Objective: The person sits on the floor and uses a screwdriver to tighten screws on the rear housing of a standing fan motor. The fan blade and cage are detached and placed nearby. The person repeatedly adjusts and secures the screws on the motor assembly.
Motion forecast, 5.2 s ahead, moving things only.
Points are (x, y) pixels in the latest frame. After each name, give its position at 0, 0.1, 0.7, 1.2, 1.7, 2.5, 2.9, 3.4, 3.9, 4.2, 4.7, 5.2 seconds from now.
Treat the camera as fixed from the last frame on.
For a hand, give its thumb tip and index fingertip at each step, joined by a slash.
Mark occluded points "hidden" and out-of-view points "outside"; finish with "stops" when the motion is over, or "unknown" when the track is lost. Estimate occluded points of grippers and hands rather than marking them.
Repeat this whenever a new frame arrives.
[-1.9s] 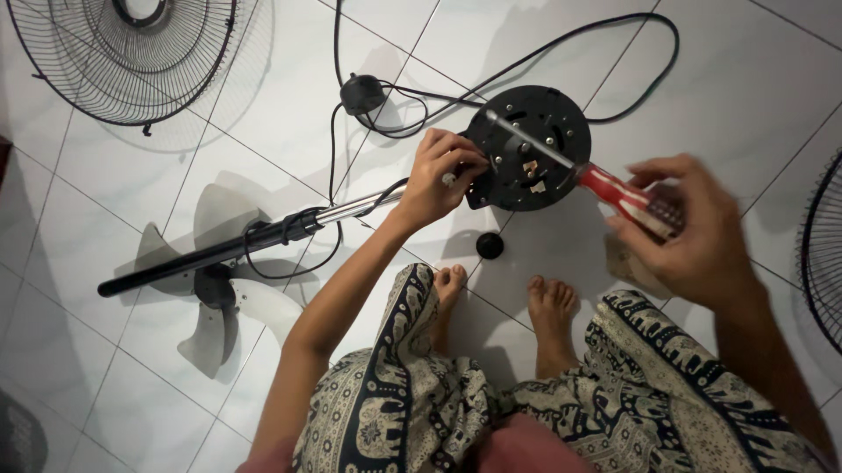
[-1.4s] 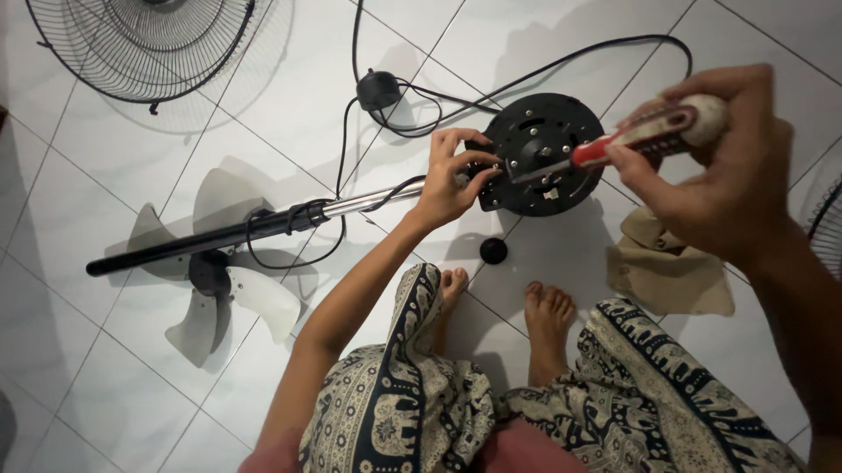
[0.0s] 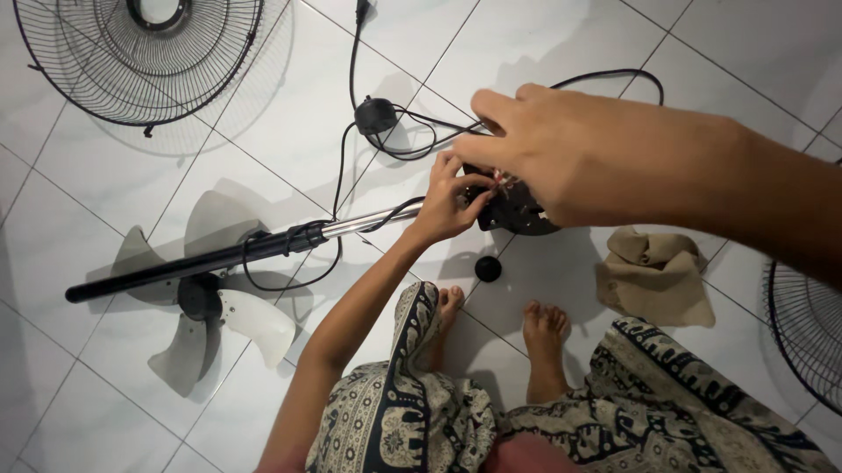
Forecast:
red and white handled screwdriver: (500, 171) (502, 162) (485, 161) hidden hidden hidden hidden (485, 156) hidden hidden hidden hidden
left hand: (489, 196)/(491, 184) (489, 199)/(492, 188) (482, 194)/(492, 188) (492, 198)/(488, 187) (483, 191)/(490, 175) (476, 180)/(486, 172) (483, 180)/(493, 182) (482, 180)/(477, 175) (482, 192)/(483, 184) (479, 182)/(490, 179) stops
right hand: (519, 194)/(492, 153) (504, 178)/(513, 146) (492, 179)/(494, 139) (501, 178)/(482, 129) (500, 180)/(489, 140) (502, 191)/(467, 158) (458, 166)/(526, 144) (500, 195)/(478, 149) (473, 183)/(519, 155) (503, 190)/(485, 166) (472, 186)/(514, 169) (475, 178)/(530, 160)

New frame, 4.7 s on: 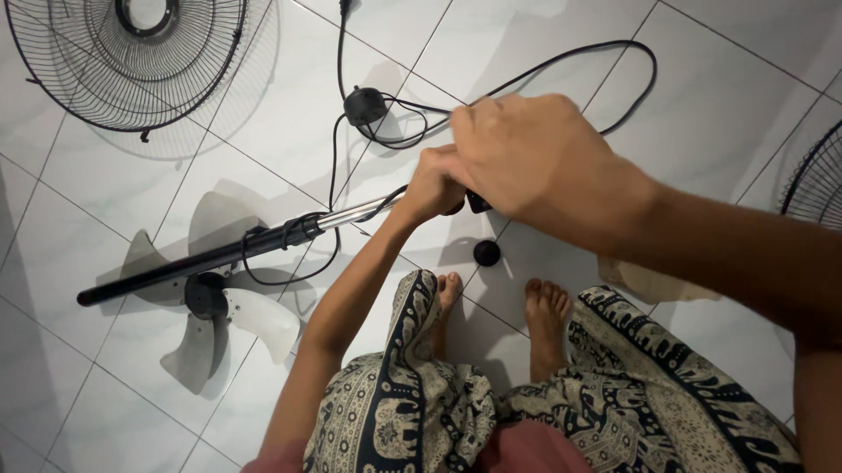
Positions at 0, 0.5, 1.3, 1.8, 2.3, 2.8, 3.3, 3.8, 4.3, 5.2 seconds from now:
red and white handled screwdriver: hidden hidden hidden (508, 185) (479, 164) (461, 171) (437, 115) (430, 138) (464, 149) (462, 197)
left hand: (465, 175)/(479, 170) (466, 171)/(481, 163) (483, 169)/(478, 158) (481, 177)/(490, 174) (514, 175)/(505, 149) (498, 199)/(475, 184) (476, 99)/(433, 83) (449, 123)/(452, 135) (468, 192)/(476, 169) (487, 218)/(472, 145)
right hand: (455, 166)/(496, 147) (458, 158)/(512, 137) (469, 165)/(509, 135) (498, 220)/(487, 170) (471, 186)/(494, 144) (552, 142)/(575, 105) (553, 139)/(574, 104) (556, 141)/(580, 106) (512, 198)/(507, 153) (456, 211)/(460, 189)

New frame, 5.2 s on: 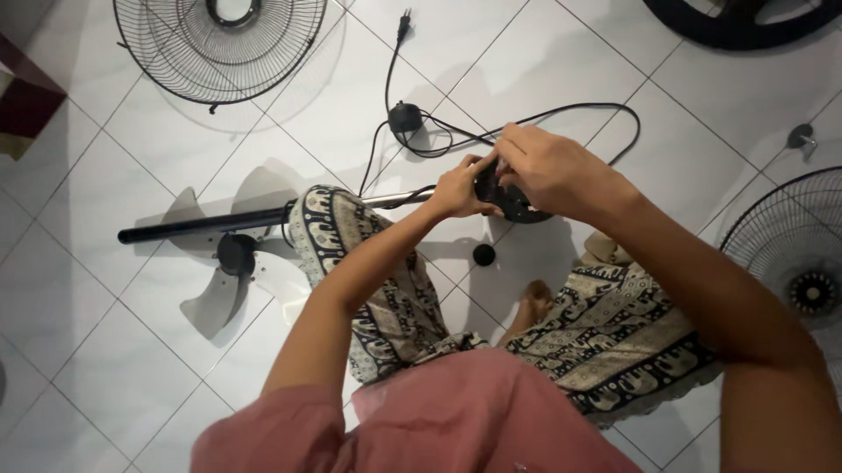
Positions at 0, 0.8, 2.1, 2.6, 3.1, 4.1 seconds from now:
red and white handled screwdriver: (504, 169) (518, 144) (515, 149) (524, 153) (516, 134) (511, 131)
left hand: (497, 218)/(496, 152) (498, 208)/(498, 136) (502, 209)/(502, 134) (502, 205)/(502, 132) (505, 210)/(501, 159) (528, 152)/(530, 155)
right hand: (497, 180)/(503, 162) (508, 158)/(525, 134) (524, 163)/(515, 136) (514, 154)/(536, 147) (495, 158)/(498, 155) (512, 133)/(486, 106)

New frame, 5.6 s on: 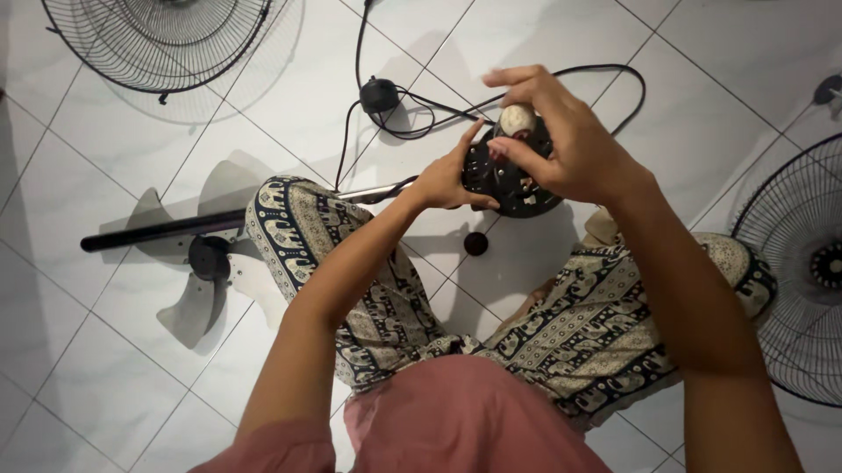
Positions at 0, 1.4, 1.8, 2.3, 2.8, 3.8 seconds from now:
red and white handled screwdriver: (513, 130) (486, 151) (502, 148) (499, 149) stops
right hand: (494, 146)/(499, 106) (490, 161)/(490, 141) (500, 165)/(504, 121) (494, 165)/(505, 135) (492, 173)/(494, 146) (509, 162)/(495, 145)

